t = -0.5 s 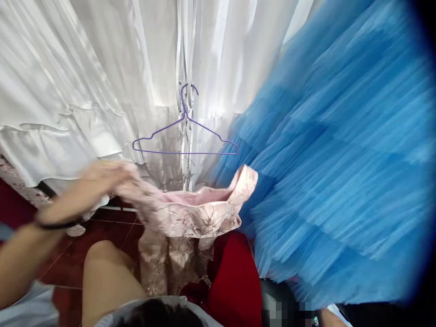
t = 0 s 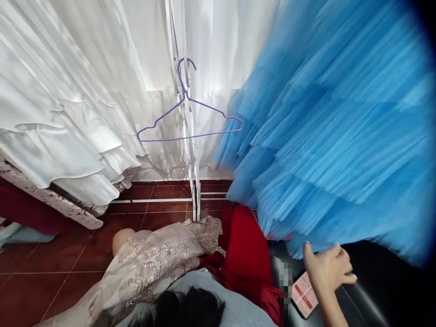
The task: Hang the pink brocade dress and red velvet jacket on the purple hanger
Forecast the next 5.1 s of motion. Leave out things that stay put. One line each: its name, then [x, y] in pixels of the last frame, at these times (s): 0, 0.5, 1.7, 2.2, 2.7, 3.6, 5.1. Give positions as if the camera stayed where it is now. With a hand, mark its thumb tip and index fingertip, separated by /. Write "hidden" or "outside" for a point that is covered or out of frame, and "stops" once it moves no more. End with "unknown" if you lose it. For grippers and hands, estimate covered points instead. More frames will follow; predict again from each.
pink brocade dress: hidden hidden [194, 241] [192, 229] [190, 224] [177, 196] [187, 194]
red velvet jacket: [245, 259] [245, 259] [245, 259] [245, 259] [245, 259] [245, 259] [234, 238]
right hand: [307, 238]/[335, 241] [185, 224]/[184, 212] unknown

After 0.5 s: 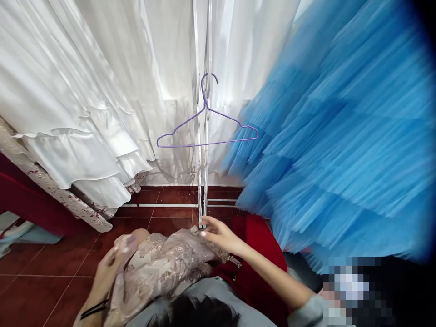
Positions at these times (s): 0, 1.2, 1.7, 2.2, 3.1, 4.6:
pink brocade dress: hidden [204, 250] [204, 238] [203, 232] [195, 203] [202, 200]
red velvet jacket: [255, 268] [255, 268] [255, 268] [255, 268] [255, 268] [253, 249]

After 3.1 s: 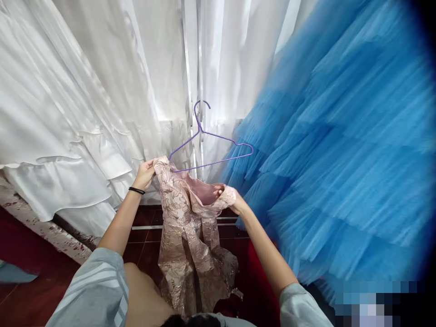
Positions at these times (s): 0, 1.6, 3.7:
pink brocade dress: [191, 232] [199, 225] [199, 225]
red velvet jacket: [262, 286] [256, 284] [177, 249]
left hand: [164, 163]/[162, 161] [240, 321]/[243, 280] unknown
right hand: [219, 190]/[216, 188] [257, 243]/[256, 244] [238, 220]/[228, 217]

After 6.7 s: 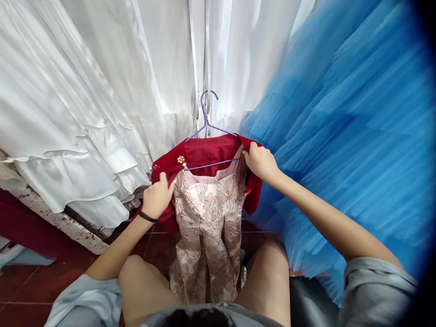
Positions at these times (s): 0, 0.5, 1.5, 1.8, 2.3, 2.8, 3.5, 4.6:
red velvet jacket: [206, 159] [198, 173] [203, 174] [203, 172] [207, 176] stops
left hand: [172, 183]/[165, 181] [199, 180]/[196, 183] [200, 161]/[203, 155] [196, 160]/[195, 162] [195, 162]/[198, 157] [210, 166]/[209, 166] [208, 164]/[212, 163] [199, 161]/[200, 160]
right hand: [246, 153]/[250, 152] [214, 173]/[218, 166] [222, 164]/[221, 166] [232, 178]/[229, 172] [259, 169]/[257, 172] [225, 195]/[230, 184] [220, 206]/[223, 200] [236, 202]/[240, 204]

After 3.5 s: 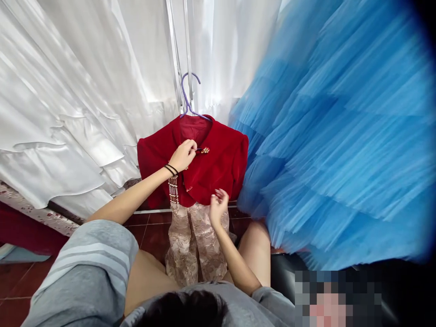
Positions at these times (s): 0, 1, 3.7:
red velvet jacket: [194, 165] [194, 166] [247, 296]
left hand: [195, 152]/[199, 151] [186, 150]/[188, 148] [129, 137]/[136, 136]
right hand: [210, 193]/[213, 187] [225, 189]/[230, 191] [252, 200]/[241, 188]

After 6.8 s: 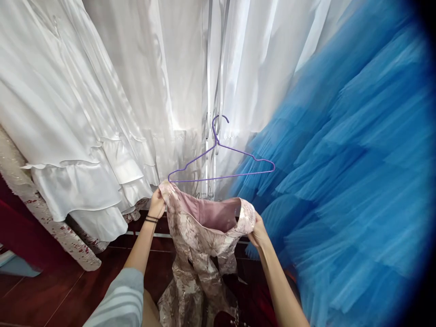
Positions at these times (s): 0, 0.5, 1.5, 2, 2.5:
pink brocade dress: [201, 254] [210, 250] [205, 240] stops
red velvet jacket: [235, 321] [235, 321] [235, 321] [269, 325] [225, 289]
left hand: [171, 193]/[167, 185] [180, 176]/[174, 175] [157, 184]/[156, 182] outside/[250, 287] [197, 240]/[196, 241]
right hand: [241, 218]/[242, 205] [269, 190]/[266, 184] unknown

